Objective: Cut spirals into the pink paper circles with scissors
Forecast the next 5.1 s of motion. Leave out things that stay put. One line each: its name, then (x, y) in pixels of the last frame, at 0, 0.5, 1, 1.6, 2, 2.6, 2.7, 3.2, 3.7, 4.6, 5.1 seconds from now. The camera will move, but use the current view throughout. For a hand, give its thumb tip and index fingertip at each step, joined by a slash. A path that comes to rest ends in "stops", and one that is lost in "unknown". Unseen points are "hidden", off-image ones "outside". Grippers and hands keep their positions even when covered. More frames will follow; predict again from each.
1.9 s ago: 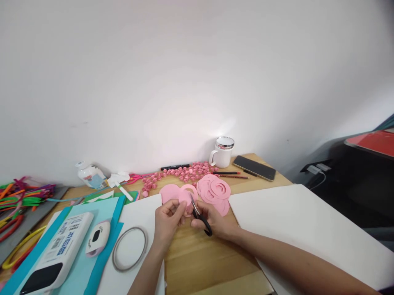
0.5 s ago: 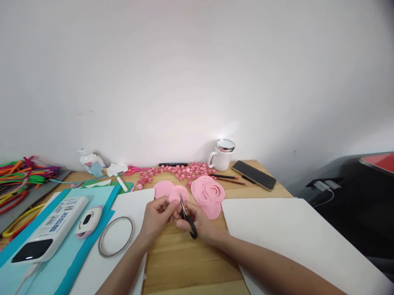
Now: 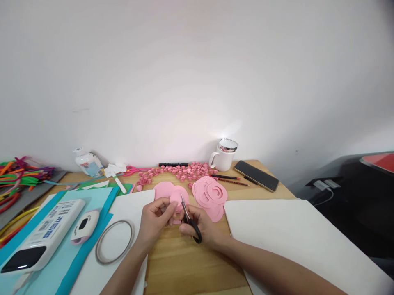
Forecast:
black-handled scissors: (189, 220) (189, 220) (190, 220) (189, 220) (190, 220) (203, 203) (209, 199) (211, 197) (202, 203) (192, 216) (194, 213)
pink paper spiral: (178, 197) (178, 198) (180, 198) (177, 199) (180, 199) (180, 199) (193, 190) (192, 186) stops
small pink paper disc: hidden hidden hidden hidden hidden hidden (175, 217) (179, 263) stops
large pink paper circle: (164, 190) (164, 190) (164, 190) (164, 190) (164, 190) (164, 190) (164, 190) (164, 190) (165, 193) (173, 188) (172, 192)
left hand: (178, 203)/(174, 215) (178, 203)/(176, 212) (180, 204)/(177, 216) (174, 200)/(174, 207) (176, 202)/(174, 212) (170, 203)/(169, 210) (175, 215)/(172, 218) (166, 202)/(165, 193) (156, 196)/(157, 192) (175, 199)/(174, 202) (180, 203)/(178, 213)
right hand: (178, 230)/(184, 224) (179, 231)/(183, 225) (180, 234)/(184, 221) (178, 234)/(183, 225) (179, 232)/(183, 223) (192, 202)/(197, 203) (199, 195)/(204, 196) (203, 194)/(208, 187) (190, 205)/(193, 198) (181, 226)/(182, 212) (185, 223)/(182, 214)

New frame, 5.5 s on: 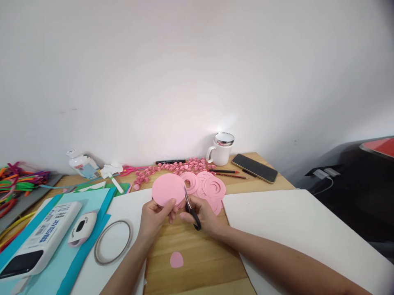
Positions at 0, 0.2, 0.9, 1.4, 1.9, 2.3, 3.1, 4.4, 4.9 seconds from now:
left hand: (176, 201)/(176, 210) (177, 201)/(177, 213) (178, 203)/(171, 219) (181, 204)/(176, 218) (179, 203)/(174, 217) (178, 203)/(173, 218) (181, 205)/(176, 217) (180, 205)/(172, 220) (182, 204)/(175, 218)

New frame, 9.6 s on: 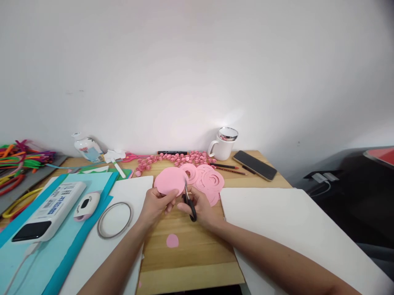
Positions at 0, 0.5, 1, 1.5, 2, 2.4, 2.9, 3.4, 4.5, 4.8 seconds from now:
right hand: (177, 210)/(181, 198) (178, 207)/(184, 198) (178, 207)/(185, 193) (178, 203)/(183, 192) (178, 207)/(185, 191) (177, 205)/(183, 192) (177, 207)/(184, 191) (177, 206)/(183, 192) (177, 208)/(180, 197) (178, 210)/(182, 195)

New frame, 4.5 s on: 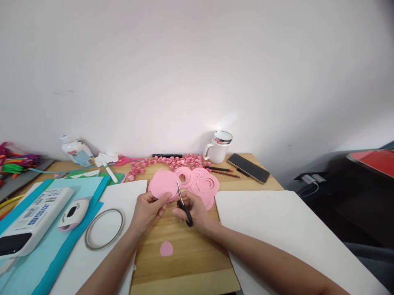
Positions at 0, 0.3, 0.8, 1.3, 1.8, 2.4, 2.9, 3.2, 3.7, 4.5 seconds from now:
right hand: (172, 215)/(175, 203) (173, 216)/(177, 201) (174, 212)/(177, 202) (172, 216)/(177, 201) (173, 214)/(177, 201) (174, 209)/(179, 198) stops

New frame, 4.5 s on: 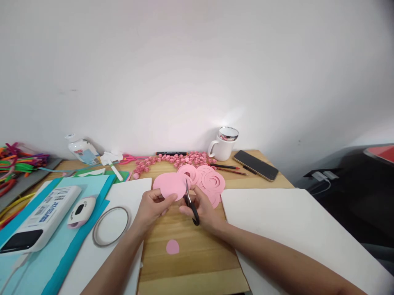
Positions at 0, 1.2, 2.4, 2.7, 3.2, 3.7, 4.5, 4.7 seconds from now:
left hand: (178, 196)/(168, 207) (178, 195)/(169, 204) (176, 195)/(169, 204) (177, 195)/(170, 205) (175, 191)/(172, 200) (178, 196)/(168, 207) stops

